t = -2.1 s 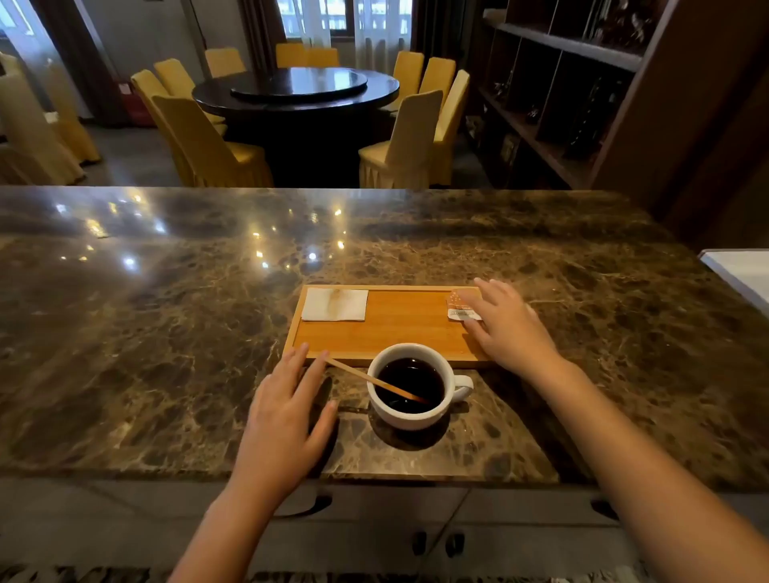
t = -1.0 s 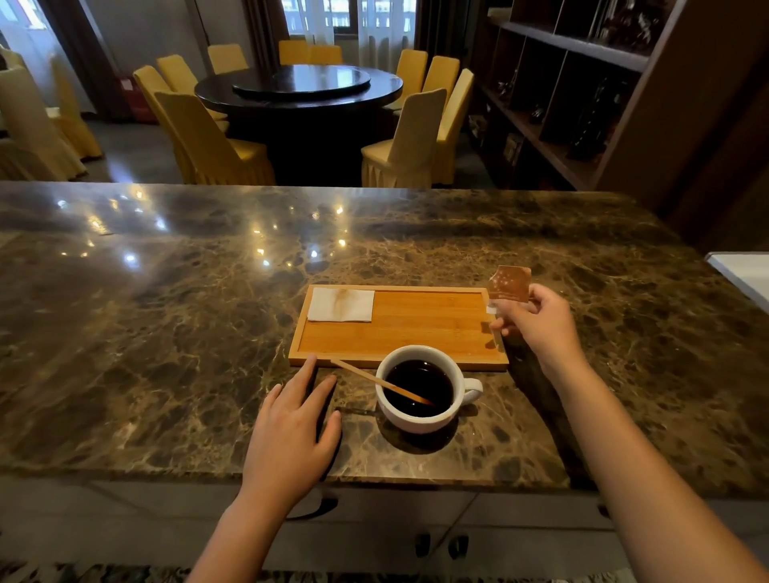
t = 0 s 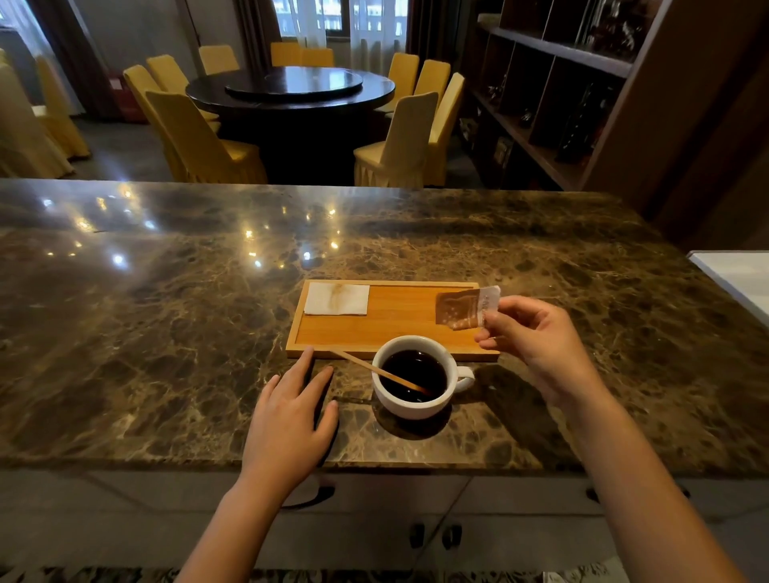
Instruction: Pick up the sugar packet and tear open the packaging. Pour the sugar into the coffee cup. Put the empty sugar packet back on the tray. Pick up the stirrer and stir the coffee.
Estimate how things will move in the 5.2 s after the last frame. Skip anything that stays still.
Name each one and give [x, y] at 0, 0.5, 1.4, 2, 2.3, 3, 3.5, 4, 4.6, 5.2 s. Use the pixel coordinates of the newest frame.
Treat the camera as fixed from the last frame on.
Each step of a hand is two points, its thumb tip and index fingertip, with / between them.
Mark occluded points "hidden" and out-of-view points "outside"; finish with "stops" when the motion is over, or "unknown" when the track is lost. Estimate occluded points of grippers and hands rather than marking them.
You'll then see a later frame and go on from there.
orange and white sugar packet: [467, 308] [424, 325] [467, 293] [467, 297] [464, 304] stops
wooden stirrer: [379, 370] [379, 370] [379, 370] [379, 370] [379, 370] [379, 370] [385, 337] [463, 351] [470, 359] [461, 357]
right hand: [484, 313]/[474, 305] [448, 316]/[438, 317] [483, 299]/[481, 300] [480, 301]/[483, 306] [475, 306]/[480, 292] [373, 344]/[371, 318] [378, 332]/[369, 328] [468, 343]/[462, 339] [469, 356]/[465, 357] [470, 355]/[462, 354]

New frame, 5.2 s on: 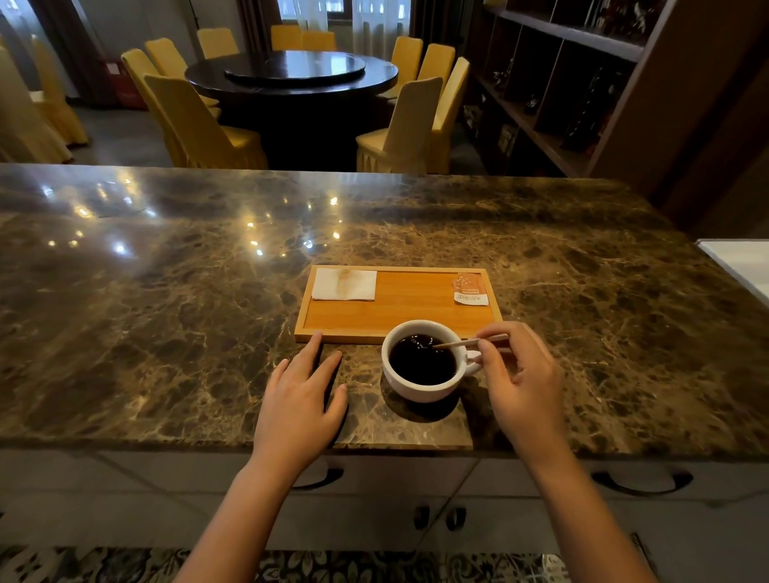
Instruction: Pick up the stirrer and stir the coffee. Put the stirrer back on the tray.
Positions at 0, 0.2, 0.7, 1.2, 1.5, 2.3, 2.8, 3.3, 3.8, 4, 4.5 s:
wooden stirrer: [471, 341] [477, 351] [467, 344] [455, 356] [458, 345] [479, 331] [513, 292] [377, 264] [344, 296] [341, 304] [343, 310]
right hand: [481, 338]/[473, 337] [484, 342]/[478, 346] [467, 344]/[461, 341] [466, 343]/[459, 342] [467, 348]/[459, 341] [504, 319]/[496, 313] [534, 265]/[526, 259] [389, 259]/[382, 248] [349, 306]/[338, 303] [343, 316]/[336, 310] [410, 286]/[403, 276]

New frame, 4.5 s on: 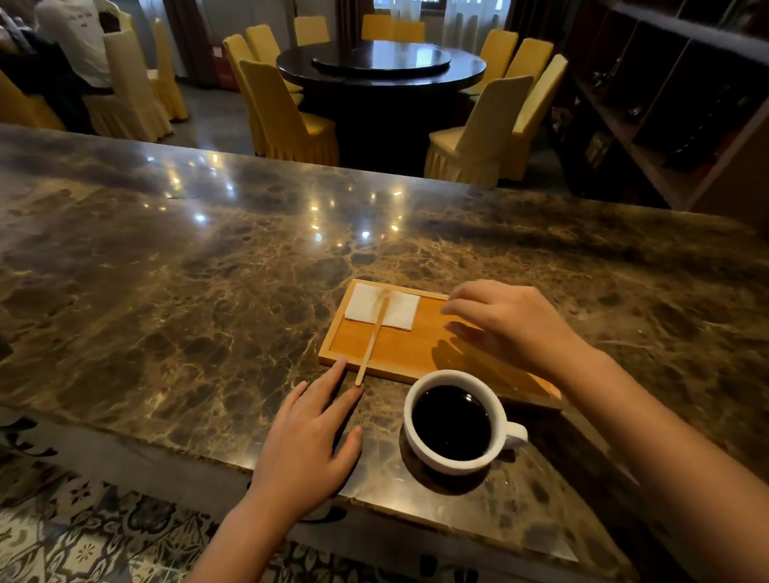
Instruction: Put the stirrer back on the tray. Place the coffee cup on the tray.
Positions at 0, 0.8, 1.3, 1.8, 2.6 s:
white coffee cup: [454, 422] [452, 421] [450, 418] [472, 324] [462, 309]
right hand: [451, 327]/[446, 314] [510, 429]/[495, 435] [506, 422]/[500, 447] [531, 324]/[525, 345] [508, 307]/[500, 326]

